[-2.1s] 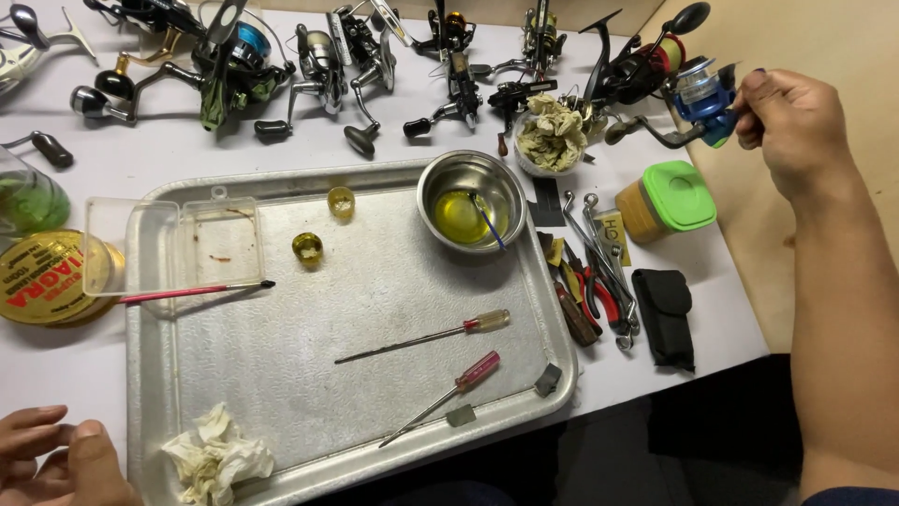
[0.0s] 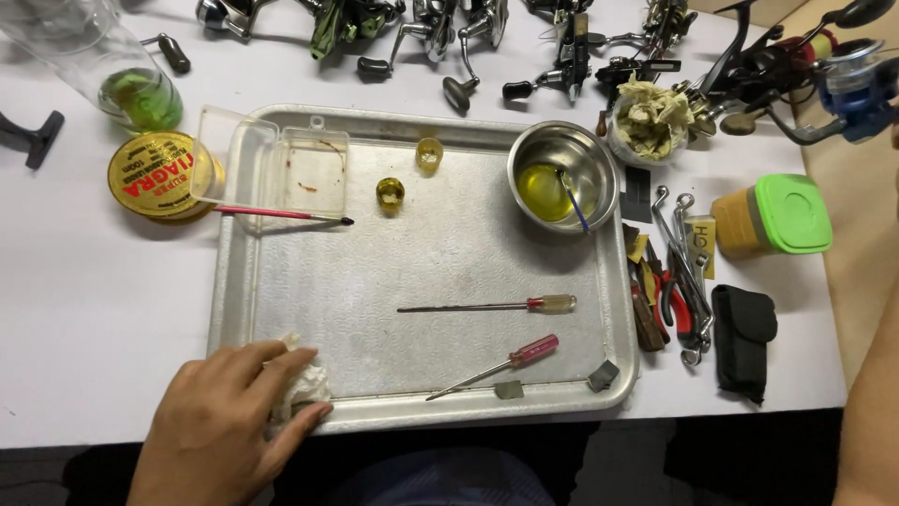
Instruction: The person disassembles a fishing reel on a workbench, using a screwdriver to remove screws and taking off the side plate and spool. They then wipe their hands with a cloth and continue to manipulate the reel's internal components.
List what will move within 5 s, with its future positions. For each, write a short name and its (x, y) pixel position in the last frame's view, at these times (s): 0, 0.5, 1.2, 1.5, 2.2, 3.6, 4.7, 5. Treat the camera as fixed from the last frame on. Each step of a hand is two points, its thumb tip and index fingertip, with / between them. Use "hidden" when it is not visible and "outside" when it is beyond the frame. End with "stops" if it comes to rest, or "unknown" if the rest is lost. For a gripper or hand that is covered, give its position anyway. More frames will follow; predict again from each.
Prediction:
blue spinning reel: hidden hidden (788, 131) (741, 133) (768, 143) stops
crumpled white wiping cloth: (301, 379) (301, 373) (304, 375) (302, 377) (405, 390) (538, 416) (431, 367) (411, 366)
left hand: (325, 410)/(309, 353) (302, 385)/(304, 372) (301, 388)/(304, 373) (296, 384)/(306, 374) (393, 325)/(467, 305) (488, 483)/(547, 436) (406, 354)/(506, 337) (394, 352)/(431, 366)

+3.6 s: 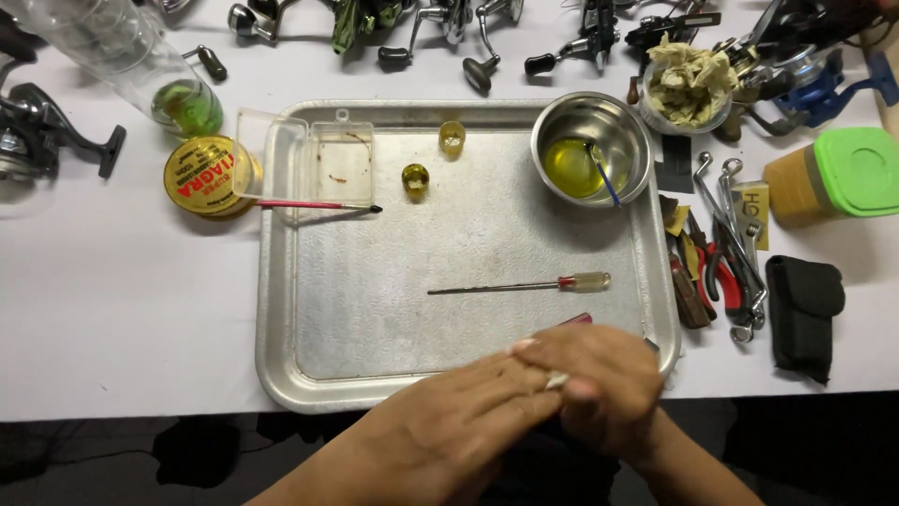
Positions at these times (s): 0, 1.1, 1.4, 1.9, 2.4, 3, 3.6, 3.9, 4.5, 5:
crumpled white wiping cloth: (556, 379) (453, 333) (433, 334) (483, 346) (490, 363) (508, 358) (486, 322) (484, 337) (464, 333) (442, 307)
left hand: (509, 444)/(567, 399) (427, 323)/(526, 306) (419, 325)/(455, 337) (457, 354)/(510, 331) (463, 369)/(508, 330) (480, 380)/(526, 338) (463, 366)/(496, 294) (480, 383)/(504, 342) (430, 345)/(497, 339) (425, 342)/(455, 326)
right hand: (578, 396)/(529, 354) (461, 379)/(454, 342) (436, 390)/(432, 367) (453, 388)/(455, 378) (464, 399)/(471, 390) (472, 399)/(488, 363) (488, 470)/(522, 389) (454, 486)/(471, 418) (459, 451)/(466, 428) (540, 384)/(541, 348)

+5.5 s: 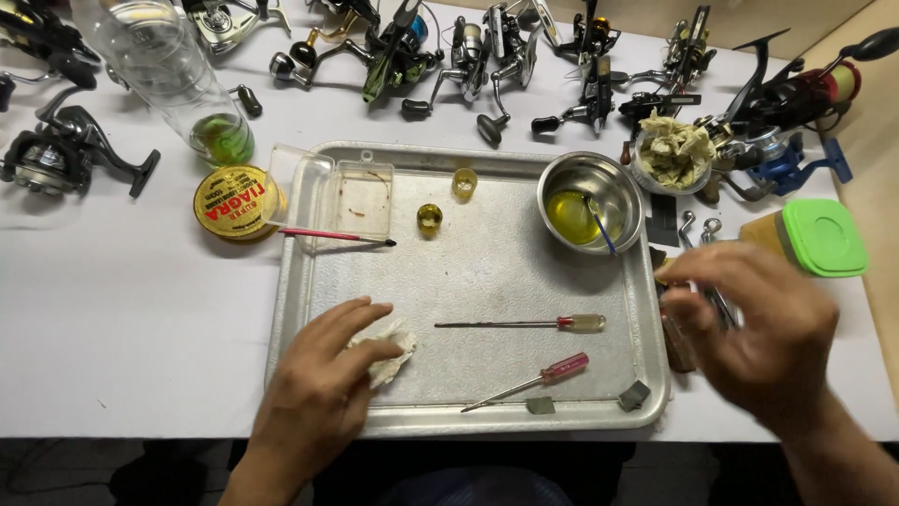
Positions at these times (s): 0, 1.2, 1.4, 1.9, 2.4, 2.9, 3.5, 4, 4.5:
black and gold spinning reel: (590, 38) (595, 34) (619, 12) outside (492, 240) (455, 263) stops
black and gold reel spool: hidden hidden hidden hidden (504, 207) (489, 257) (486, 268) stops
left hand: (360, 366)/(393, 350) (232, 306)/(229, 296) (237, 310)/(234, 297) (270, 314)/(285, 306) (476, 265)/(487, 212) (479, 291)/(471, 253) (473, 298)/(464, 255) (472, 297)/(465, 260) (469, 293)/(462, 264)
right hand: (671, 296)/(668, 283) outside/(599, 1) outside outside (508, 307)/(503, 305) (519, 241)/(515, 231) (504, 237)/(489, 235) (503, 269)/(501, 262) (506, 259)/(504, 256)

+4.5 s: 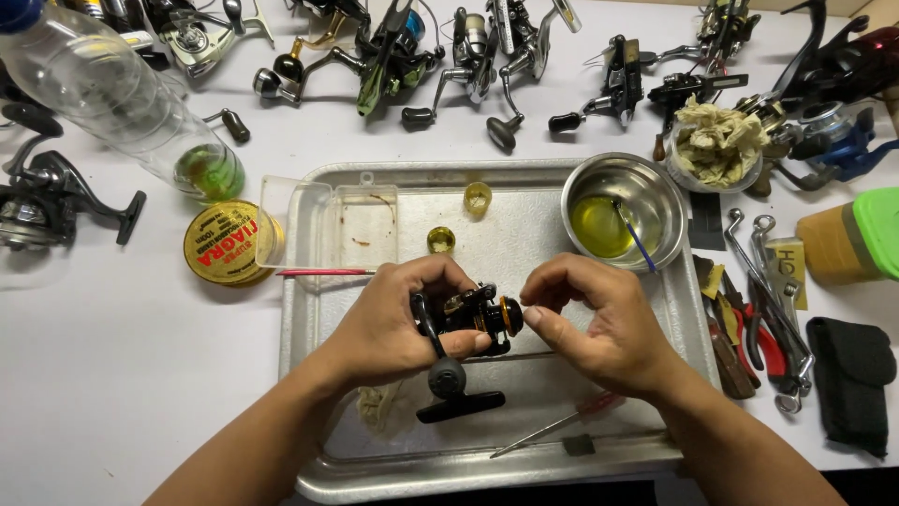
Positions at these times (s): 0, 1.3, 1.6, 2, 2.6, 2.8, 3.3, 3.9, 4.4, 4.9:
right hand: (527, 306)/(523, 300) (516, 318)/(511, 310) (519, 318)/(515, 335) (517, 326)/(514, 314) (517, 326)/(521, 324) (517, 331)/(516, 317) (517, 325)/(516, 321) (515, 329)/(516, 321) (526, 312)/(521, 309) (531, 306)/(522, 304)

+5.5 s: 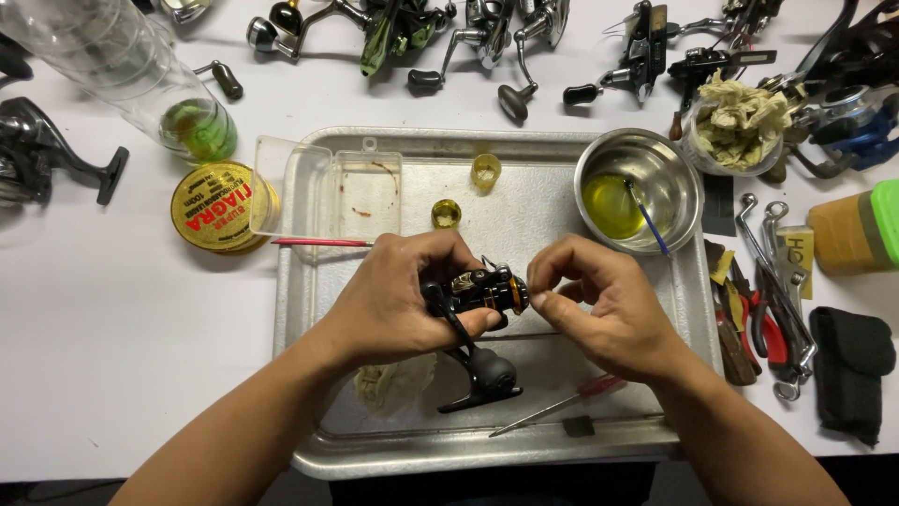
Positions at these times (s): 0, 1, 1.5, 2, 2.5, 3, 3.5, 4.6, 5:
black and gold spinning reel: (469, 291) (462, 297) (461, 291) (461, 299) (461, 300) (467, 306) (471, 309) (417, 276) (408, 274)
black and gold reel spool: (513, 294) (527, 300) (533, 271) (530, 264) (527, 263) (520, 262) stops
left hand: (496, 321)/(480, 287) (496, 325)/(480, 293) (493, 319)/(476, 289) (494, 328)/(477, 294) (493, 326)/(477, 290) (497, 340)/(485, 289) (497, 343)/(488, 295) (414, 207)/(426, 253) (419, 211)/(429, 262)
right hand: (533, 295)/(531, 290) (530, 323)/(535, 280) (535, 292)/(542, 256) (523, 274)/(527, 249) (520, 275)/(520, 249) (511, 307)/(514, 286) (498, 311)/(504, 301) (492, 249)/(490, 247) (526, 283)/(517, 258)

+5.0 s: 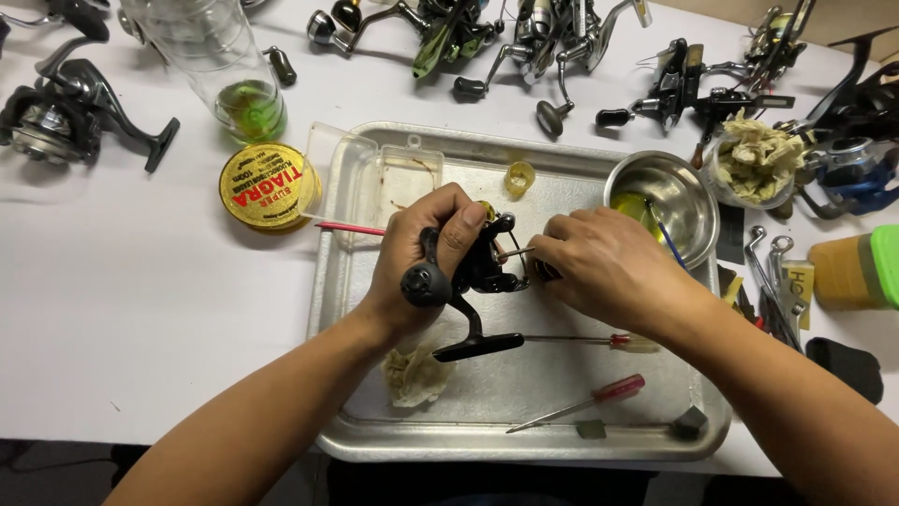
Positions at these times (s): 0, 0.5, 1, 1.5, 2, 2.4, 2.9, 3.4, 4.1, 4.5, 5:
black and gold spinning reel: (478, 261) (487, 269) (478, 293) (482, 287) (508, 279) (522, 307) (515, 305) (508, 309) (503, 351) (504, 328) (499, 311)
black and gold reel spool: (544, 267) (551, 196) (562, 188) stops
steel offset ring wrench: (773, 288) (773, 288) (773, 288) (773, 288) (773, 288) (782, 262) (834, 323) (648, 376) (632, 374) (620, 351) (617, 356)
left hand: (499, 203)/(496, 253) (510, 216)/(504, 258) (494, 230)/(503, 261) (455, 187)/(505, 249) (529, 311)/(524, 267) (546, 350)/(549, 301) (546, 349)/(548, 296) (542, 355)/(549, 303) (528, 409)/(543, 361) (533, 389)/(550, 338) (543, 365)/(548, 314)
right hand: (555, 289)/(549, 264) (566, 213)/(554, 180) (587, 259)/(598, 252) (715, 320)/(711, 320) (826, 309)/(819, 301) (766, 282)/(773, 282) (792, 335)/(777, 332) (631, 384)/(613, 386) (614, 380)/(602, 366) (603, 351)/(594, 347) (606, 358)/(597, 362)

